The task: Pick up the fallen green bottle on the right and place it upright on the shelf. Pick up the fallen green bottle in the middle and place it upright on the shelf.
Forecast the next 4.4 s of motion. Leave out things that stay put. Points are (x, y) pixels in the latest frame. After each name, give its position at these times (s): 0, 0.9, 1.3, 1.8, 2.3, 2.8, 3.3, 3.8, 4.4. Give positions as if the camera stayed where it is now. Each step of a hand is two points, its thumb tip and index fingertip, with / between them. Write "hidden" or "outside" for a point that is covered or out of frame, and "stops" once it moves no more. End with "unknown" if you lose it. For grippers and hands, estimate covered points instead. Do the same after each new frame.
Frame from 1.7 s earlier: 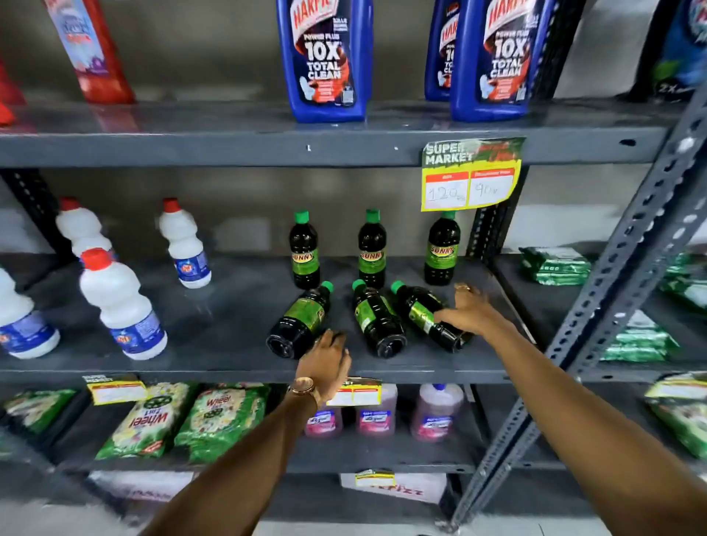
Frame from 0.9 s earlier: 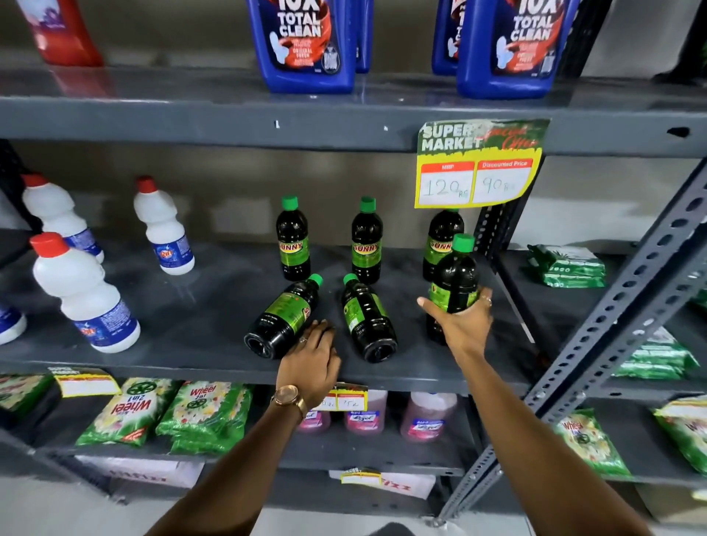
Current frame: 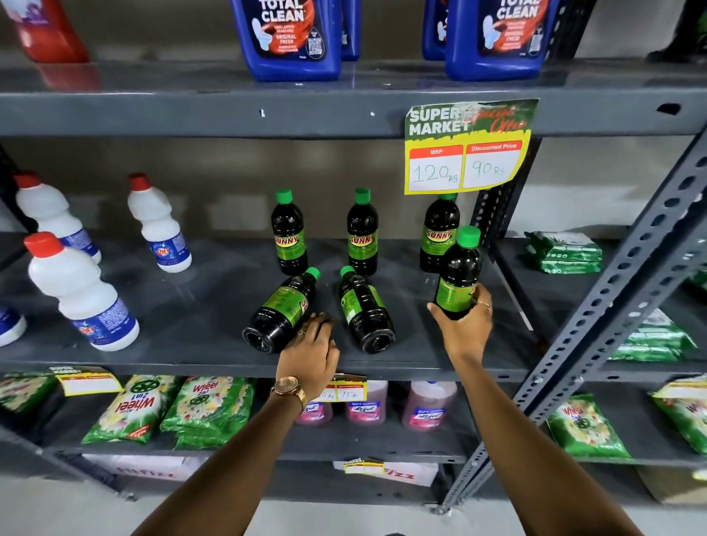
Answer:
dark bottle with green cap and label: (457, 282) (459, 284) (480, 318) stops
dark bottle with green cap and label: (365, 309) (365, 309) (365, 309) (365, 309) (363, 309) (369, 284) (362, 278) (362, 272) (367, 314)
left hand: (331, 343)/(330, 325) (333, 342)/(330, 326) (334, 342)/(329, 328) (336, 345)/(336, 322) (224, 321)/(224, 303) (235, 315)/(237, 293) stops
right hand: (428, 306)/(470, 286) (434, 320)/(461, 302) (448, 351)/(478, 332) (433, 379)/(484, 352) (334, 304)/(371, 301) (340, 289)/(378, 283) (330, 295)/(375, 274) (331, 299)/(374, 279) (337, 346)/(375, 324)

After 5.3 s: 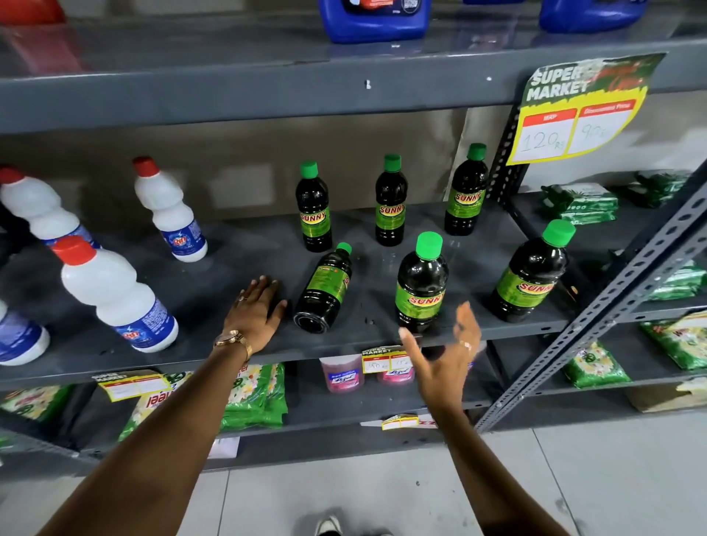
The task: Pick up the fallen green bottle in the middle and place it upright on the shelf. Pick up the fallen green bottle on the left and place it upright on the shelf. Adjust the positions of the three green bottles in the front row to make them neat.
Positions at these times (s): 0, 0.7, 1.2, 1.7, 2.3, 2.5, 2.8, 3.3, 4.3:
dark bottle with green cap and label: (530, 275) (530, 275) (530, 275) (530, 275) (530, 275) (530, 275) (530, 275) (530, 275) (515, 278)
dark bottle with green cap and label: (325, 288) (328, 279) (329, 249) (324, 251) (328, 244) (325, 248) (325, 293) (325, 292) (320, 295)
left hand: (282, 301)/(275, 280) (264, 303)/(264, 282) (261, 303)/(263, 280) (263, 302)/(263, 281) (263, 302)/(263, 280) (261, 302)/(262, 280) (266, 303)/(263, 281) (267, 303)/(262, 280) (451, 329)/(398, 288)
right hand: (402, 335)/(453, 308) (305, 272)/(333, 280) (305, 275)/(343, 242) (295, 282)/(336, 255) (300, 278)/(337, 257) (305, 290)/(335, 266) (301, 331)/(333, 300) (307, 345)/(341, 300) (486, 316)/(519, 286)

